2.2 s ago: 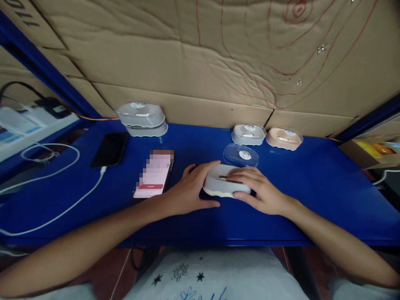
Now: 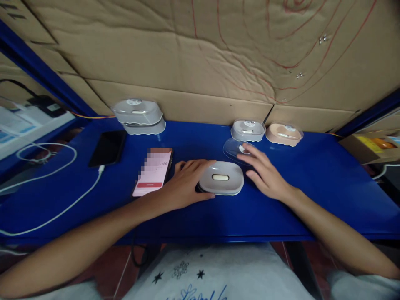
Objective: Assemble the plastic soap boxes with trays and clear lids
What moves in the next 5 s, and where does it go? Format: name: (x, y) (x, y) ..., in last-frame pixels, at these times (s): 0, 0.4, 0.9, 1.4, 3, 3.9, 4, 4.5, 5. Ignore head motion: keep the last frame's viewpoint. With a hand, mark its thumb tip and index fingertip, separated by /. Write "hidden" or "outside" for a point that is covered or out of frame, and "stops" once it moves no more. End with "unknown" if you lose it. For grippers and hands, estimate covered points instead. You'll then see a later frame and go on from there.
gray slotted soap box body: (222, 178) (221, 176) (217, 178) (221, 184) (219, 181) (304, 142) (309, 140) (293, 137) (293, 137)
clear lid with sticker: (239, 150) (242, 152) (220, 172) (223, 177) (220, 174) (304, 138) (309, 136) (294, 131) (294, 131)
cream soap box tray: (221, 178) (219, 175) (216, 176) (220, 182) (218, 179) (267, 150) (271, 147) (291, 136) (291, 136)
gray slotted soap box body: (248, 133) (248, 133) (248, 133) (248, 133) (248, 133) (248, 133) (248, 133) (221, 131) (218, 173)
clear lid with sticker: (248, 127) (248, 127) (248, 127) (248, 127) (248, 127) (248, 127) (248, 127) (221, 125) (223, 151)
cream soap box tray: (248, 132) (248, 132) (248, 132) (248, 132) (248, 132) (248, 132) (248, 132) (221, 129) (217, 172)
left hand: (215, 196)/(217, 163) (216, 193)/(217, 161) (214, 197)/(210, 148) (216, 202)/(218, 159) (214, 199)/(218, 158) (214, 193)/(222, 173) (214, 193)/(222, 173) (213, 183)/(218, 158) (214, 192)/(213, 151)
right hand: (244, 175)/(234, 158) (245, 166)/(244, 152) (235, 191)/(223, 174) (239, 194)/(229, 175) (231, 195)/(220, 176) unknown

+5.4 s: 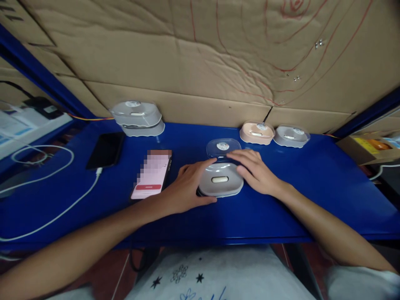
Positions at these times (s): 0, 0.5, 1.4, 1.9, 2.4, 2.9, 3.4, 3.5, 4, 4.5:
gray slotted soap box body: (221, 180) (226, 166) (229, 156) (220, 158) (217, 168) (217, 174) (222, 185) (224, 188) (224, 189) (219, 175)
clear lid with sticker: (223, 148) (223, 148) (223, 148) (223, 148) (223, 148) (223, 148) (223, 148) (223, 148) (232, 150) (218, 162)
cream soap box tray: (219, 179) (223, 184) (226, 187) (217, 178) (217, 181) (215, 175) (222, 185) (223, 187) (223, 189) (219, 174)
left hand: (215, 199)/(216, 160) (214, 198)/(213, 154) (216, 204)/(217, 168) (215, 192)/(208, 151) (211, 187)/(206, 152) (210, 191)/(212, 158) (210, 204)/(218, 166) (211, 204)/(220, 167) (212, 208)/(221, 170) (214, 192)/(207, 151)
right hand: (234, 172)/(224, 158) (238, 175)/(232, 170) (235, 177)/(225, 162) (231, 178)/(221, 163) (228, 185)/(216, 175) (227, 194)/(214, 183) (233, 159)/(230, 141) (232, 161)/(229, 141) (229, 160)/(231, 141) (229, 184)/(223, 154)

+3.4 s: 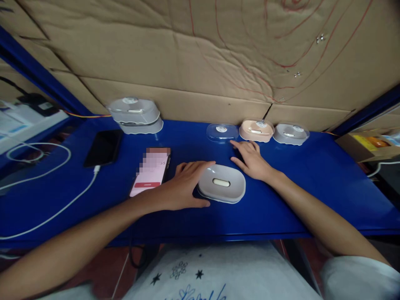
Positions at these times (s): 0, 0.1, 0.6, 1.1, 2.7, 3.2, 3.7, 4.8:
gray slotted soap box body: (222, 183) (223, 186) (224, 187) (219, 173) (223, 177) (222, 177) (224, 185) (304, 139)
clear lid with sticker: (223, 132) (223, 132) (232, 148) (219, 160) (223, 171) (221, 170) (225, 179) (305, 133)
cream soap box tray: (221, 182) (223, 185) (223, 187) (220, 172) (223, 177) (222, 176) (224, 185) hidden
left hand: (209, 202)/(217, 164) (210, 203)/(219, 166) (212, 206)/(220, 168) (213, 190)/(206, 149) (213, 193)/(214, 157) (214, 195)/(215, 158) (215, 203)/(220, 164) (214, 200)/(221, 179)
right hand: (232, 157)/(229, 140) (231, 159)/(229, 140) (228, 159)/(230, 139) (228, 182)/(223, 152) unknown

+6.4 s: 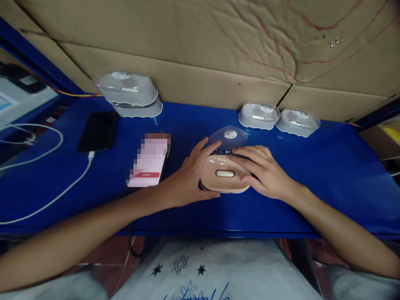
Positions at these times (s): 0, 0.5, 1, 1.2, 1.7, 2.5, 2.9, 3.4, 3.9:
peach slotted soap box body: (225, 174) (224, 170) (238, 154) (237, 161) (242, 159) (229, 192) (226, 178) (222, 171) (220, 170)
clear lid with sticker: (227, 138) (227, 138) (227, 138) (227, 138) (227, 138) (227, 138) (244, 143) (223, 163) (223, 163)
cream soap box tray: (225, 173) (225, 189) (230, 205) (231, 210) (225, 177) (229, 191) (225, 177) (222, 169) (218, 168)
left hand: (220, 198)/(220, 143) (219, 195)/(220, 143) (212, 223)/(238, 179) (213, 232)/(238, 191) (218, 197)/(219, 153) (215, 210)/(228, 166) (216, 197)/(218, 155) (220, 191)/(214, 140) (217, 188)/(218, 147)
right hand: (240, 180)/(227, 160) (235, 187)/(224, 172) (244, 174)/(234, 157) (243, 183)/(233, 165) (256, 159)/(240, 159) (245, 153)/(234, 136) (244, 157)/(246, 135) (229, 181)/(222, 158) (234, 186)/(222, 164)

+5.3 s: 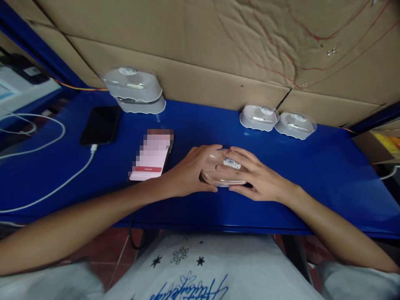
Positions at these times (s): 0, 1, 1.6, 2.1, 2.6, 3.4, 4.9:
gray slotted soap box body: (259, 121) (259, 121) (259, 121) (259, 121) (259, 121) (259, 121) (230, 168)
cream soap box tray: (258, 119) (258, 119) (258, 119) (258, 119) (258, 119) (258, 119) (226, 184)
gray slotted soap box body: (295, 127) (295, 127) (295, 127) (295, 127) (295, 127) (258, 121) (263, 120)
clear lid with sticker: (296, 122) (296, 122) (296, 122) (296, 122) (296, 122) (259, 113) (264, 113)
peach slotted soap box body: (224, 170) (223, 169) (226, 172) (224, 174) (296, 159) (303, 126) (303, 126)
clear lid with sticker: (226, 164) (225, 164) (227, 168) (226, 168) (296, 155) (305, 120) (305, 120)
cream soap box tray: (223, 168) (223, 168) (225, 170) (223, 173) (295, 161) hidden (301, 125)
left hand: (217, 190)/(223, 146) (217, 189)/(225, 147) (219, 192)/(229, 147) (219, 195)/(229, 148) (219, 184)/(228, 152) (218, 185)/(228, 172) (220, 188)/(221, 145)
right hand: (231, 188)/(218, 169) (231, 188)/(219, 170) (228, 196)/(215, 176) (226, 194)/(215, 169) (300, 170)/(296, 153) (253, 121)/(254, 101) (237, 182)/(230, 173)

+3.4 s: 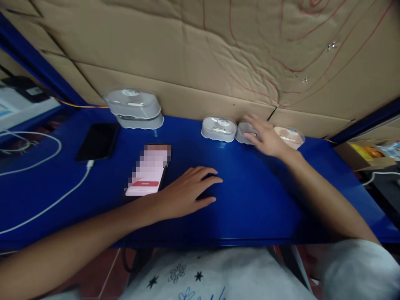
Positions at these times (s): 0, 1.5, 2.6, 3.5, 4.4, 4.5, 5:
gray slotted soap box body: (218, 132) (225, 181) (231, 159) (219, 164) (225, 183) (224, 177) (223, 177)
clear lid with sticker: (219, 125) (219, 125) (219, 125) (219, 125) (232, 151) (236, 143) (225, 169)
cream soap box tray: (218, 130) (222, 197) (223, 193) (214, 165) (224, 182) (223, 176) (222, 176)
left hand: (214, 198)/(223, 184) (216, 201)/(216, 158) (213, 211)/(213, 182) (216, 184)/(210, 149) (214, 198)/(216, 164) (213, 192)/(214, 160) (216, 184)/(216, 159)
right hand: (244, 136)/(245, 118) (233, 194)/(226, 185) (230, 197)/(223, 179) (231, 181)/(222, 170) (233, 165)/(231, 145) (244, 157)/(238, 141) (238, 191)/(227, 164)

